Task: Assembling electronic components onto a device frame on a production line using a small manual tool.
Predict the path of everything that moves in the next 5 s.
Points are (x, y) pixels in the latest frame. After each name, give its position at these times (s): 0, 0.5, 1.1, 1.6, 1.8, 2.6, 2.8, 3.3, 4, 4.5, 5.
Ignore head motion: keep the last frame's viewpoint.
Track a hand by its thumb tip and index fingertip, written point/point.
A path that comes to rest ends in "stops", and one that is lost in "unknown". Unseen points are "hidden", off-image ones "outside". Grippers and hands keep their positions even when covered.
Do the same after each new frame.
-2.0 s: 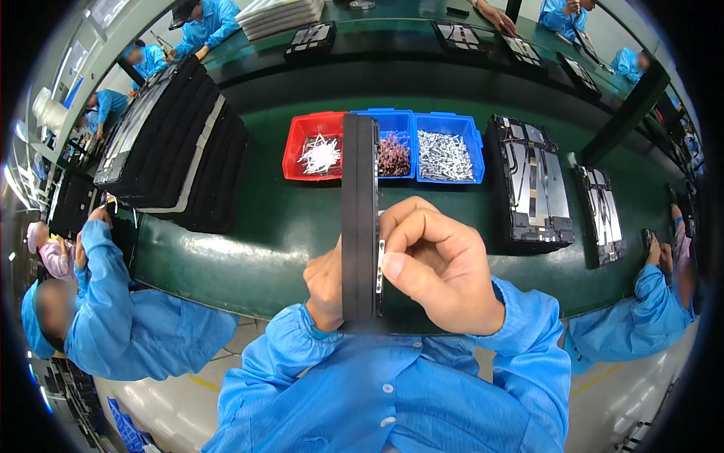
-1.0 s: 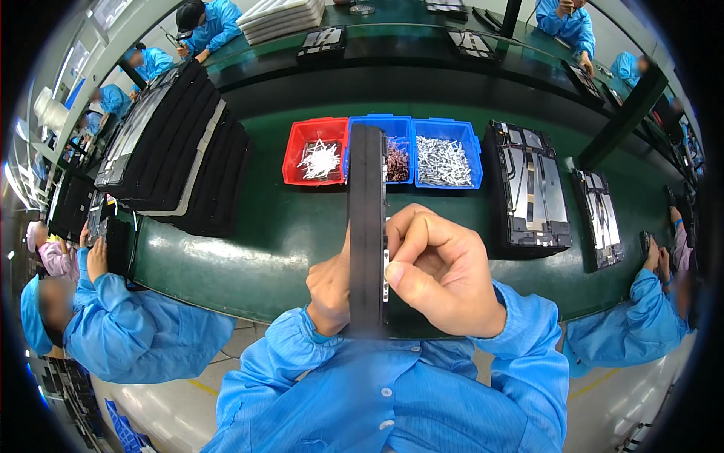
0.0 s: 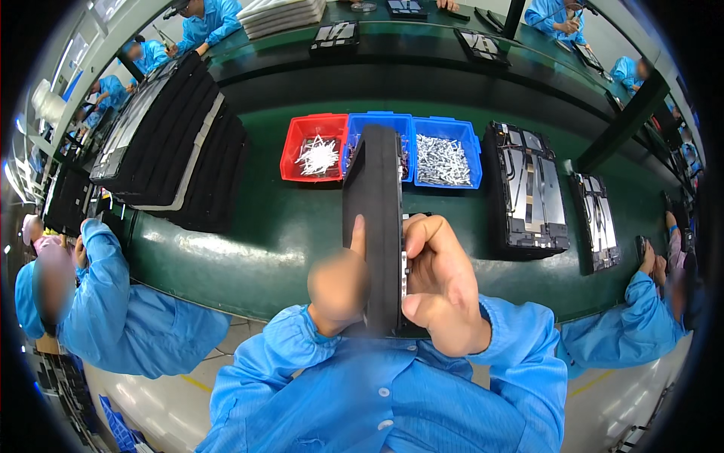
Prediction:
tablet frame on black foam tray: (379, 230) (355, 217) (545, 185) (543, 184) (537, 181) stops
tablet frame on black foam tray: (596, 222) (596, 222) (596, 222) (596, 222) (585, 200) (437, 308) (424, 282) (420, 274) (401, 292) (398, 297) (399, 298)
tiny pinkish-brown flex component: hidden hidden hidden hidden hidden hidden hidden (391, 148) (383, 145) (358, 273) (369, 271)
left hand: (385, 265)/(362, 223) (351, 278)/(348, 256) (527, 262)/(502, 197) (516, 254)/(506, 193) (524, 252)/(505, 195) (383, 166)/(383, 158) (391, 164)/(391, 156) (383, 154)/(380, 148) (376, 151)/(376, 145) (350, 273)/(357, 270) (360, 276)/(366, 273)
right hand: (404, 299)/(404, 239) (455, 259)/(469, 202) (582, 214)/(579, 203) (595, 204)/(607, 201) (583, 235)/(611, 211) (464, 380)/(487, 285) (427, 342)/(465, 267) (453, 295)/(478, 262) (426, 308)/(451, 276) (424, 300)/(454, 261) (379, 295)/(381, 264)

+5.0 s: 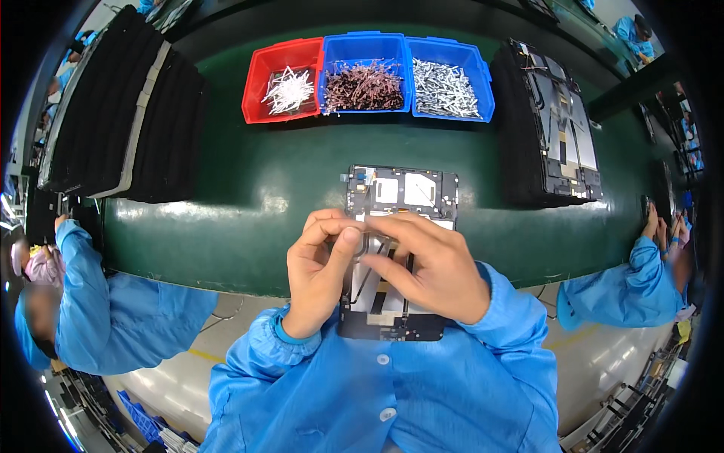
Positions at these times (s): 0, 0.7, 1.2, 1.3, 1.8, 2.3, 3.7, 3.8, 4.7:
tiny pinkish-brown flex component: (364, 228) (360, 238) (353, 211) (353, 212) (352, 213) (352, 213) hidden hidden hidden
left hand: (354, 234)/(361, 229) (343, 244)/(346, 231) (340, 213)/(341, 205) (340, 212)/(340, 207) (344, 215)/(339, 214) (345, 215)/(339, 215) (353, 209)/(342, 208) (350, 207)/(341, 207) (347, 203)/(343, 202)
right hand: (379, 256)/(380, 219) (372, 245)/(371, 237) (370, 217)/(369, 210) (368, 217)/(369, 211) (370, 224)/(368, 217) (370, 224)/(368, 218) (449, 96)/(452, 90) (448, 99)/(450, 94) (451, 99)/(457, 100)

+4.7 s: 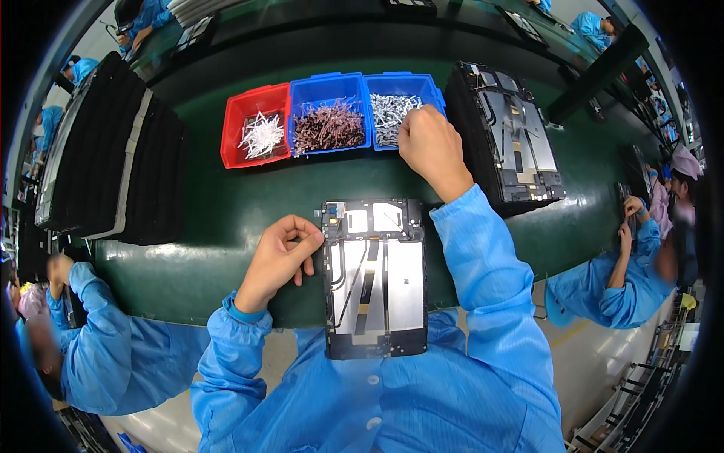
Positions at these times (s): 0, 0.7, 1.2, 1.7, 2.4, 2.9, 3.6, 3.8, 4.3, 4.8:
tablet frame on black foam tray: (376, 279) (376, 279) (376, 279) (376, 279) (376, 279) (371, 287) (287, 217) (286, 219) (292, 219) (300, 221)
small silver-white strip: hidden (362, 213) (342, 212) (344, 227) (376, 244) (386, 254) (325, 296) (318, 299) (321, 297) (329, 295)
left hand: (321, 236)/(317, 236) (336, 216)/(347, 228) (345, 227)/(346, 230) (330, 216)/(333, 218) (253, 173)/(249, 170) (347, 283)/(355, 278) (322, 273)/(313, 262) (321, 271)/(308, 254) (320, 271)/(300, 245) (313, 263)/(288, 229)
right hand: (408, 128)/(414, 128) (368, 196)/(365, 192) (350, 207)/(348, 209) (355, 229)/(358, 227) (379, 241)/(380, 236) (391, 254)/(394, 250) (334, 289)/(332, 278) (322, 297)/(328, 287) (327, 295)/(330, 284) (335, 296)/(338, 287)

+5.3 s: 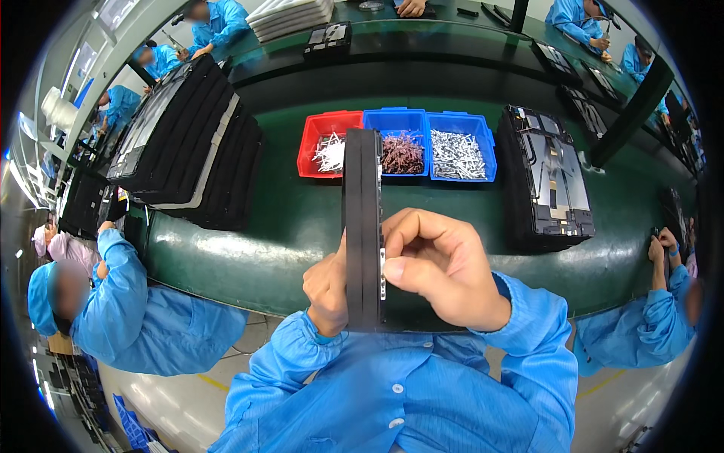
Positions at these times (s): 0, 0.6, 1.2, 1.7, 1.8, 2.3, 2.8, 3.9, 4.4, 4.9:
tablet frame on black foam tray: (364, 230) (376, 229) (425, 196) (565, 164) (561, 164) (556, 164) stops
tablet frame on black foam tray: (584, 110) (584, 110) (584, 110) (584, 110) (584, 110) (584, 110) (552, 94) (594, 171) (460, 297) (424, 281)
small silver-white strip: (382, 274) (403, 272) hidden hidden hidden hidden hidden hidden hidden hidden
left hand: (366, 263)/(351, 226) (374, 267)/(358, 228) (400, 236)/(395, 208) (557, 239)/(520, 174) (560, 244)/(525, 172) (545, 246)/(517, 173) (489, 233)/(482, 213) (405, 153)/(405, 143) (402, 137)/(399, 132) (396, 126)/(392, 122)
right hand: (391, 268)/(392, 266) (406, 279)/(404, 234) (508, 240)/(513, 197) (605, 183)/(596, 174) (600, 177)/(591, 171) (599, 173)/(586, 174) (573, 124)/(569, 128) (665, 236)/(671, 215) (509, 357)/(507, 343) (441, 402)/(425, 381)

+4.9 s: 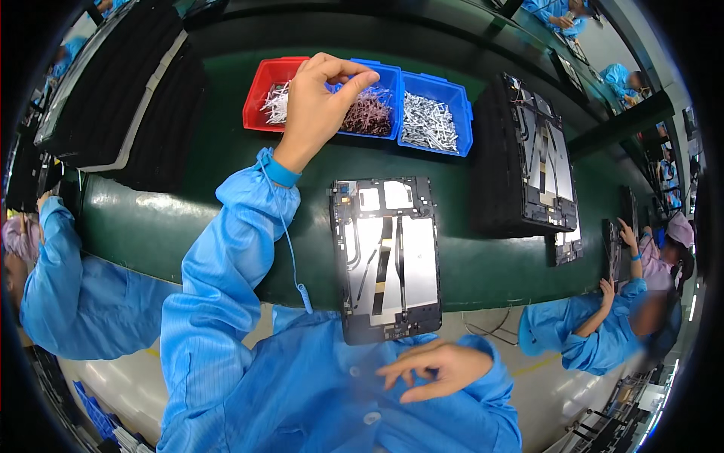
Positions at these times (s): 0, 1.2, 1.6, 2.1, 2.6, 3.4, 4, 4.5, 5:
tiny pinkish-brown flex component: (378, 76) (354, 245) (352, 239) (343, 224) (341, 225) (340, 225) hidden hidden hidden
left hand: (370, 80)/(365, 76) (345, 249)/(354, 235) (332, 247)/(344, 231) (331, 228)/(328, 222) (331, 226)/(327, 227) (331, 228)/(329, 227) (338, 225)/(331, 222) (338, 220)/(328, 221) (334, 207)/(329, 210)
right hand: (404, 390)/(385, 368) (356, 257)/(356, 241) (362, 249)/(362, 240) (357, 233)/(358, 228) (357, 236)/(356, 228) (357, 236)/(355, 229) (366, 232)/(375, 230) (430, 129)/(437, 129) (438, 125)/(441, 126)

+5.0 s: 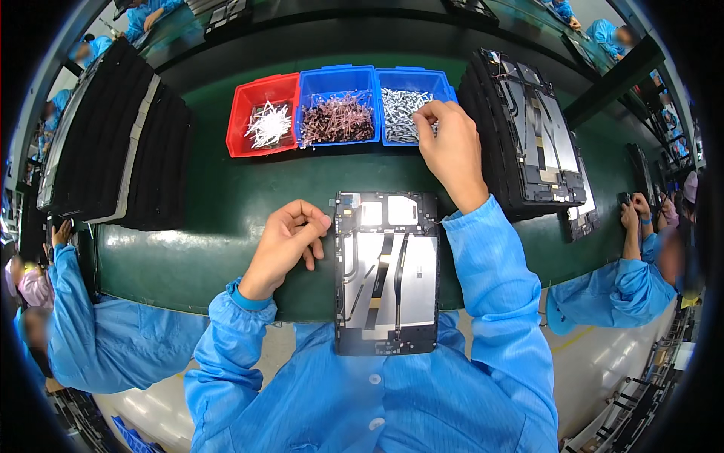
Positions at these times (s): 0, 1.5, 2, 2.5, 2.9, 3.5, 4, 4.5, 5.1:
tablet frame on black foam tray: (387, 273) (387, 273) (387, 273) (387, 273) (387, 273) (293, 210) (293, 201) (295, 200) (299, 201)
small silver-white strip: hidden (365, 177) (362, 198) (402, 184) (418, 234) (424, 231) (318, 283) (324, 279) (328, 285)
left hand: (329, 220)/(325, 224) (366, 192)/(370, 193) (351, 183)/(352, 184) (253, 138)/(249, 133) (348, 295)/(330, 251) (322, 280)/(312, 263) (316, 260)/(305, 243) (316, 257)/(303, 234) (312, 257)/(299, 231)
right hand: (422, 118)/(425, 118) (373, 182)/(374, 180) (372, 200)/(373, 195) (406, 191)/(409, 186) (416, 245)/(419, 236) (437, 226)/(436, 221) (324, 281)/(331, 275) (331, 279)/(335, 268) (335, 289)/(342, 280)

